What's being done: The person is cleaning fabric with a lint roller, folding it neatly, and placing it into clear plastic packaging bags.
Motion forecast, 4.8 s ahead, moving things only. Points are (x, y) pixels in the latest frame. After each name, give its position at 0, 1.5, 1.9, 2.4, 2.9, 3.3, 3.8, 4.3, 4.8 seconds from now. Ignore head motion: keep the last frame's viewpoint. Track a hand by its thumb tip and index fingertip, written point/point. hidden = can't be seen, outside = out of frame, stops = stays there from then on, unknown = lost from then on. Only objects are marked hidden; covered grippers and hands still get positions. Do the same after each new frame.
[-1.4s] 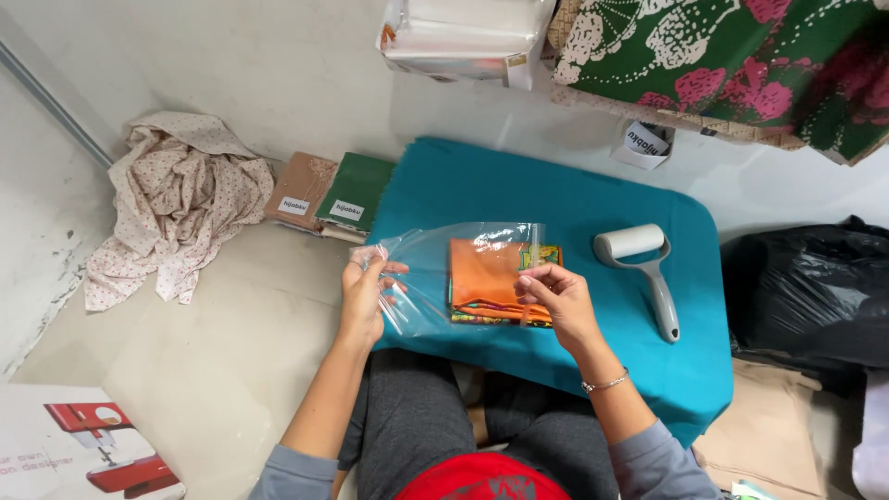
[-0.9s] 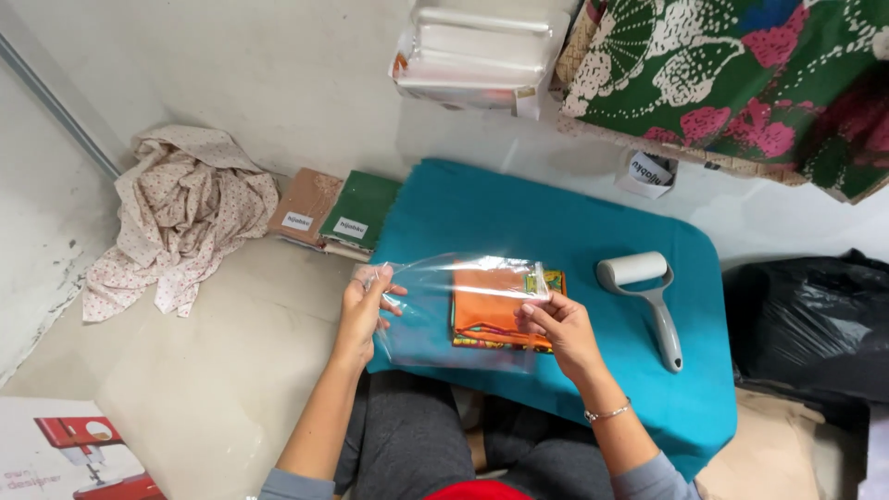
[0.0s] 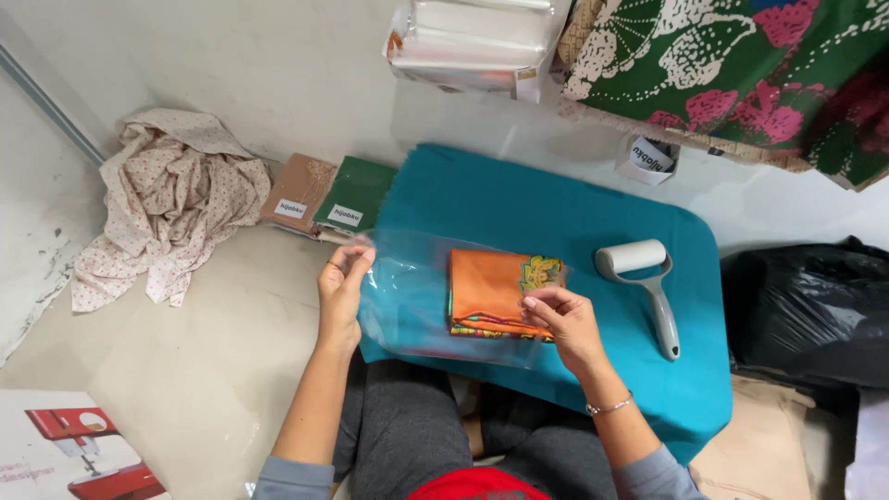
clear plastic bag: (450, 299) (477, 220) (488, 221) (464, 218) (437, 243) (444, 260) (470, 276) (500, 282) (494, 269)
folded orange patterned scarf: (504, 293) (504, 293) (504, 293) (504, 293) (508, 286) (540, 303) (549, 390) (538, 361) (522, 337)
left hand: (372, 252)/(369, 251) (500, 273)/(494, 269) (476, 258)/(479, 254) (446, 232)/(441, 229) (429, 274)/(419, 279) (421, 282)/(416, 283) (504, 328)/(502, 316) (492, 320)/(486, 319) (492, 322)/(486, 324)
right hand: (526, 301)/(527, 295) (513, 261)/(516, 264) (513, 268)/(511, 263) (511, 332)/(508, 313) (510, 307)/(511, 294) (561, 321)/(562, 306) (572, 391)/(567, 383) (552, 370)/(548, 363) (533, 353)/(533, 350)

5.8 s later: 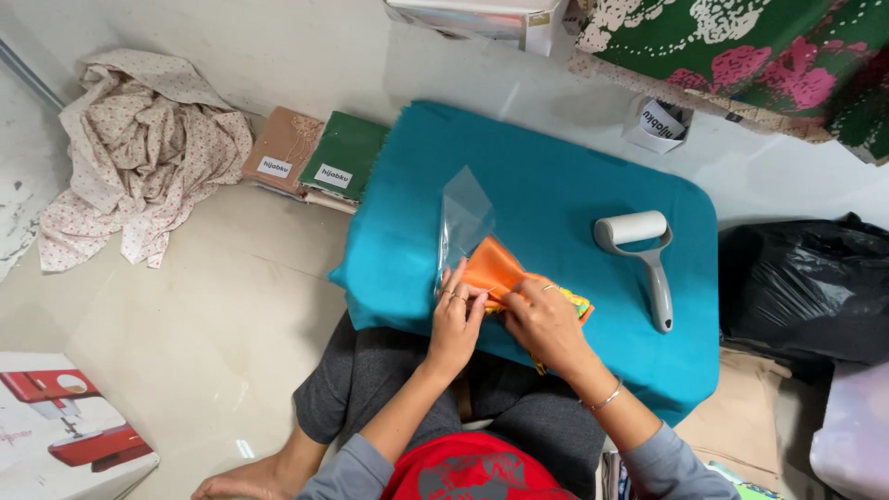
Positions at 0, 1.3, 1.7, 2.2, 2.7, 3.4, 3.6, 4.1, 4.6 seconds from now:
clear plastic bag: (467, 233) (428, 241) (434, 248) (439, 251) (442, 252) (429, 263) (416, 274) (419, 268) (412, 262)
folded orange patterned scarf: (514, 289) (503, 298) (503, 300) (510, 310) (502, 323) (492, 328) (498, 330) (498, 329) (500, 319)
left hand: (487, 297)/(486, 295) (492, 309)/(480, 277) (469, 334)/(442, 326) (461, 307)/(450, 321) (477, 322)/(466, 320) (472, 331)/(467, 319) (482, 341)/(474, 321) (485, 337)/(477, 322) (486, 333)/(474, 312)
right hand: (512, 308)/(509, 302) (535, 297)/(544, 279) (541, 323)/(556, 308) (547, 330)/(559, 315) (523, 363)/(530, 342) (523, 359)/(518, 348) (530, 361)/(529, 343) (536, 361)/(532, 342) (541, 352)/(539, 329)

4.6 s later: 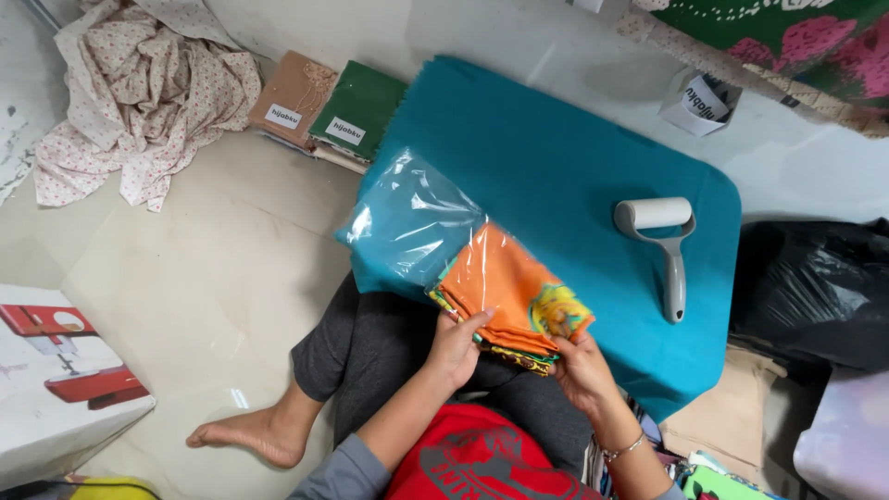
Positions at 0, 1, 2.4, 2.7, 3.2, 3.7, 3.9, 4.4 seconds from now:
clear plastic bag: (424, 231) (467, 246) (454, 248) stops
folded orange patterned scarf: (510, 299) (495, 267) (437, 231) stops
left hand: (493, 311)/(482, 288) (521, 306)/(515, 296) (502, 341)/(497, 345) (501, 352)/(501, 350) (512, 322)/(479, 320) (503, 316)/(495, 321) (494, 309)/(488, 310) (381, 254)/(362, 236)
right hand: (546, 335)/(545, 312) (520, 298)/(521, 281) (455, 262)/(467, 247) (463, 275)/(481, 250) (483, 287)/(471, 270) (460, 297)/(446, 274) (477, 310)/(447, 283) (454, 261)/(432, 239)

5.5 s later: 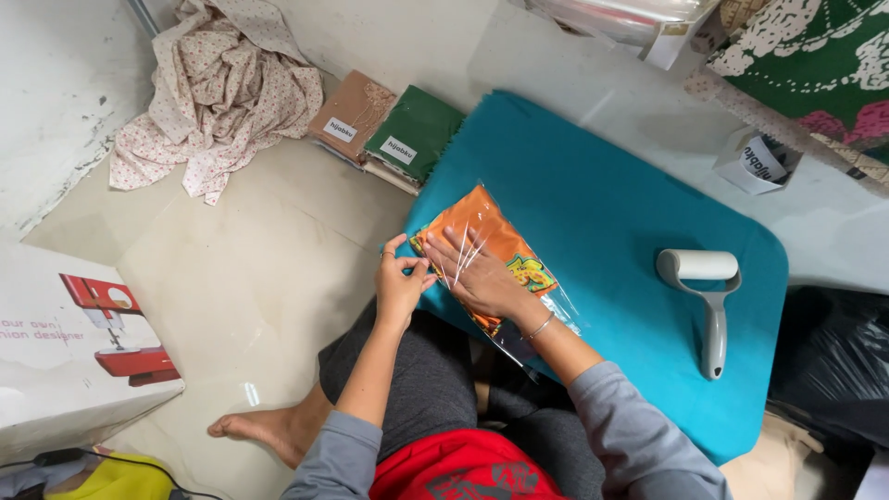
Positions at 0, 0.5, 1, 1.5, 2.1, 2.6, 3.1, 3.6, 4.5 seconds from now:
clear plastic bag: (495, 275) (493, 278) (491, 276) (493, 281) (517, 284) (552, 278) (541, 267) stops
folded orange patterned scarf: (482, 258) (482, 258) (482, 258) (482, 258) (501, 279) (530, 268) stops
left hand: (423, 262)/(403, 237) (467, 282)/(463, 236) (465, 287)/(457, 243) (462, 288)/(473, 277) (532, 232)/(524, 233) (558, 221)/(562, 199) (533, 246)/(529, 204) (541, 263)/(530, 206) (532, 257)/(531, 207)
right hand: (441, 281)/(422, 250) (442, 287)/(428, 268) (477, 342)/(462, 307) (539, 331)/(508, 308) (601, 290)/(579, 275) (637, 307)/(667, 284) (527, 267)/(540, 233) (577, 251)/(579, 223) (771, 175)/(773, 167)

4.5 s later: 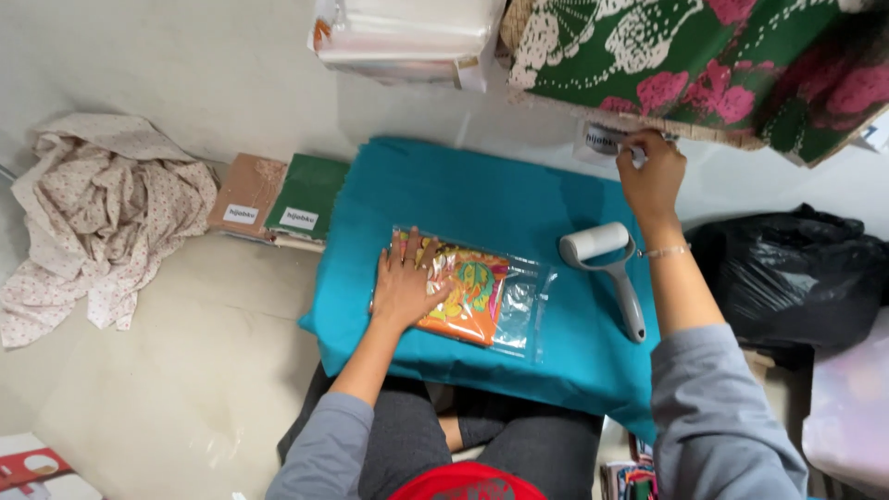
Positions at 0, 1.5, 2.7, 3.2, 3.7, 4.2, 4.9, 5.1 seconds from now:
clear plastic bag: (465, 292) (461, 298) (466, 309) stops
white hijabku label card: (635, 153) (499, 312) (478, 316) (479, 317) (460, 302) (459, 296) (444, 291) (426, 280)
left hand: (450, 287)/(434, 240) (542, 357)/(543, 354) (549, 385)/(554, 375) (544, 384)/(558, 372) (545, 387)/(557, 379) (546, 385)/(560, 374) (548, 389)/(564, 373) (543, 390)/(558, 382)
right hand: (627, 151)/(625, 144) (518, 322)/(511, 307) (503, 347)/(485, 330) (498, 331)/(493, 328) (484, 335)/(467, 316) (488, 330)/(463, 312) (458, 332)/(446, 304) (441, 324)/(436, 298)

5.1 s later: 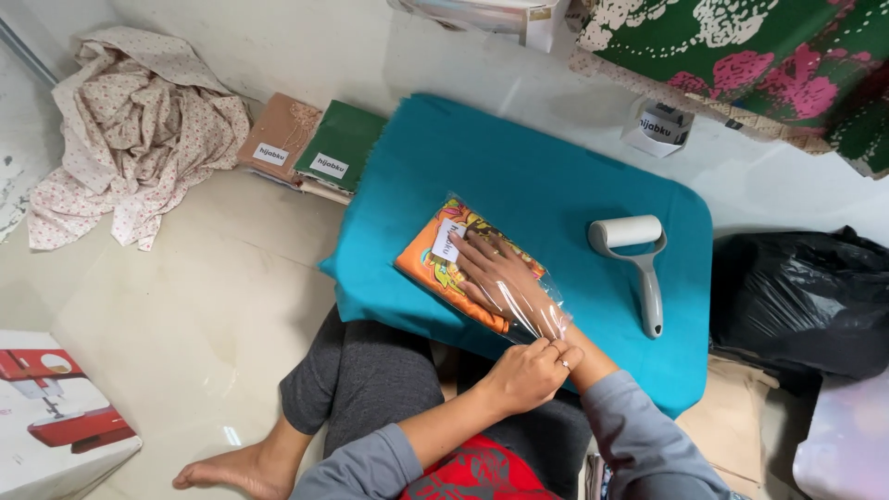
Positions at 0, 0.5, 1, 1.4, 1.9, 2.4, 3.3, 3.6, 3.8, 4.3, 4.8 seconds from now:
clear plastic bag: (482, 276) (483, 275) (493, 280) (488, 279) (543, 233) (494, 248) (485, 269) (484, 274) (483, 274) (483, 274) (489, 261)
folded orange patterned scarf: (468, 265) (468, 265) (468, 265) (469, 268) (526, 240) (495, 229) (487, 256) stops
white hijabku label card: (449, 240) (441, 231) (442, 233) (442, 233) (475, 238) hidden hidden hidden hidden hidden hidden
left hand: (552, 363)/(568, 356) (489, 280)/(486, 276) (471, 283)/(460, 237) (522, 294)/(541, 251) (552, 220)/(553, 194) (459, 271)/(455, 261) (427, 319)/(447, 309) (432, 318)/(445, 308) (420, 321)/(435, 316) (419, 318)/(433, 317) (435, 287)/(439, 293)
right hand: (460, 284)/(457, 259) (453, 267)/(437, 246) (497, 310)/(489, 273) (575, 330)/(567, 318) (588, 257)/(616, 223) (533, 294)/(520, 280) (514, 340)/(511, 333) (507, 345)/(511, 333) (510, 344)/(503, 338) (516, 345)/(510, 344) (526, 320)/(520, 319)

